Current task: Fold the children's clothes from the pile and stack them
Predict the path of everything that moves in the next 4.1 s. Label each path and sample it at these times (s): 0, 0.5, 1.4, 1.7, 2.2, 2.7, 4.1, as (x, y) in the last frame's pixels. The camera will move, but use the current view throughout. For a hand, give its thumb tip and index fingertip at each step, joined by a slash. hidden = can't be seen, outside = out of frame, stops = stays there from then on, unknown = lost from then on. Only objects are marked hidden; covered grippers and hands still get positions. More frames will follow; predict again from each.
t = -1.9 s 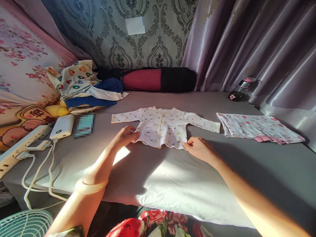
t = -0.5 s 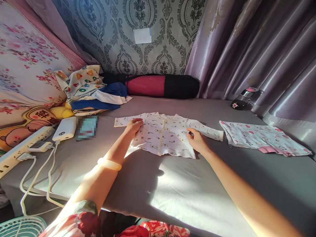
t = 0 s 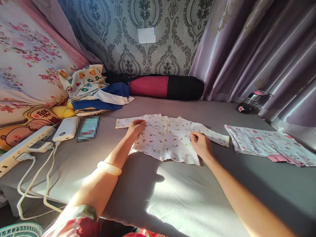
white patterned long-sleeved baby shirt: (165, 138) (166, 138) (168, 136) (168, 136) (168, 136) (168, 136) (180, 139)
left hand: (148, 122)/(146, 122) (143, 129)/(148, 126) (175, 156)/(175, 140) (174, 155)/(175, 141) (179, 135)/(178, 138) (189, 129)/(192, 126) (220, 127)/(218, 128)
right hand: (193, 136)/(190, 135) (191, 138)/(190, 136) (177, 153)/(175, 141) (176, 155)/(175, 142) (176, 155)/(175, 142) (176, 154)/(175, 143) (197, 145)/(191, 143)

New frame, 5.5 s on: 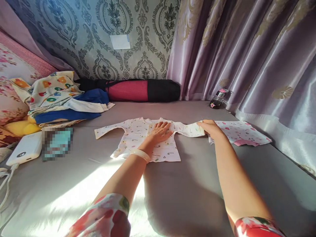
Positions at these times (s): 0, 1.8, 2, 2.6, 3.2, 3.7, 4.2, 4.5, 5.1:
left hand: (173, 132)/(172, 124) (149, 131)/(146, 118) (148, 131)/(148, 121) (146, 128)/(149, 125) (145, 129)/(148, 126) (145, 129)/(147, 126) (155, 132)/(155, 127) (155, 133)/(155, 127) (155, 132)/(153, 125)
right hand: (196, 124)/(198, 124) (179, 109)/(170, 115) (186, 111)/(178, 114) (155, 127)/(155, 123) (157, 127)/(160, 123) (163, 126)/(168, 122) (163, 118)/(162, 119) stops

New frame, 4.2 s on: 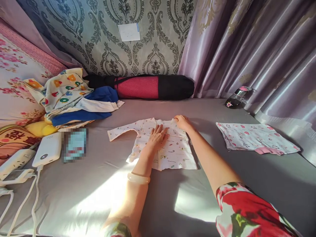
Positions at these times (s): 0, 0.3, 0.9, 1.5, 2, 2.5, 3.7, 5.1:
left hand: (168, 135)/(168, 129) (168, 136)/(168, 129) (168, 135)/(165, 127) (161, 131)/(157, 125) (161, 130)/(158, 125) (139, 120)/(140, 121) (120, 125)/(118, 124) unknown
right hand: (175, 120)/(174, 120) (174, 119)/(173, 120) (175, 120)/(175, 120) (160, 120)/(160, 121) (162, 119)/(161, 120) (145, 127)/(147, 121) (143, 126)/(145, 121) (173, 121)/(167, 124)

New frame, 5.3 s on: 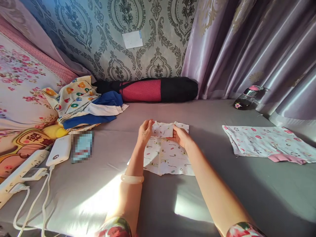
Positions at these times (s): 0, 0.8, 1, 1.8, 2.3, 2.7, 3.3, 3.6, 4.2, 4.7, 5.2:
left hand: (151, 122)/(154, 121) (145, 135)/(150, 126) (146, 135)/(150, 126) (163, 134)/(163, 128) (163, 132)/(163, 128) (159, 131)/(162, 128) (159, 131)/(158, 124) (160, 131)/(158, 124) (159, 131)/(158, 126) (164, 143)/(165, 133) (164, 142)/(164, 133)
right hand: (172, 125)/(168, 128) (174, 134)/(173, 133) (174, 134)/(175, 132) (167, 136)/(165, 128) (167, 132)/(170, 130) (170, 133)/(171, 129) (171, 132)/(175, 124) (171, 132)/(176, 124) (171, 132)/(175, 124) (168, 142)/(166, 132) (167, 142)/(166, 133)

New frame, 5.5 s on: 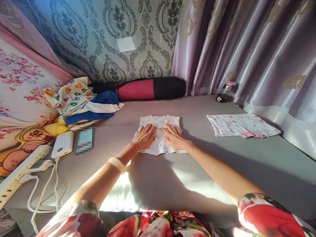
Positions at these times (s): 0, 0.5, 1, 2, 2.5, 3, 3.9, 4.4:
left hand: (155, 135)/(155, 127) (149, 144)/(152, 138) (159, 156)/(159, 154) (159, 152)/(159, 145) (141, 147)/(149, 145) (132, 146)/(141, 144) (139, 137)/(142, 137) (139, 128)/(142, 126)
right hand: (164, 137)/(162, 128) (167, 150)/(162, 143) (167, 153)/(161, 148) (167, 148)/(167, 152) (173, 148)/(168, 148) (188, 146)/(173, 144) (187, 135)/(179, 134) (183, 126)/(177, 124)

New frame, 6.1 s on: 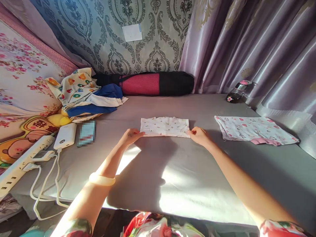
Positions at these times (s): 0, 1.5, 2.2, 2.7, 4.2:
left hand: (146, 133)/(141, 137) (163, 127)/(164, 122) (155, 125)/(151, 120) (151, 124)/(147, 119) (158, 126)/(154, 121)
right hand: (188, 131)/(191, 135) (166, 127)/(165, 121) (172, 125)/(174, 119) (180, 124)/(184, 119) (173, 125)/(176, 120)

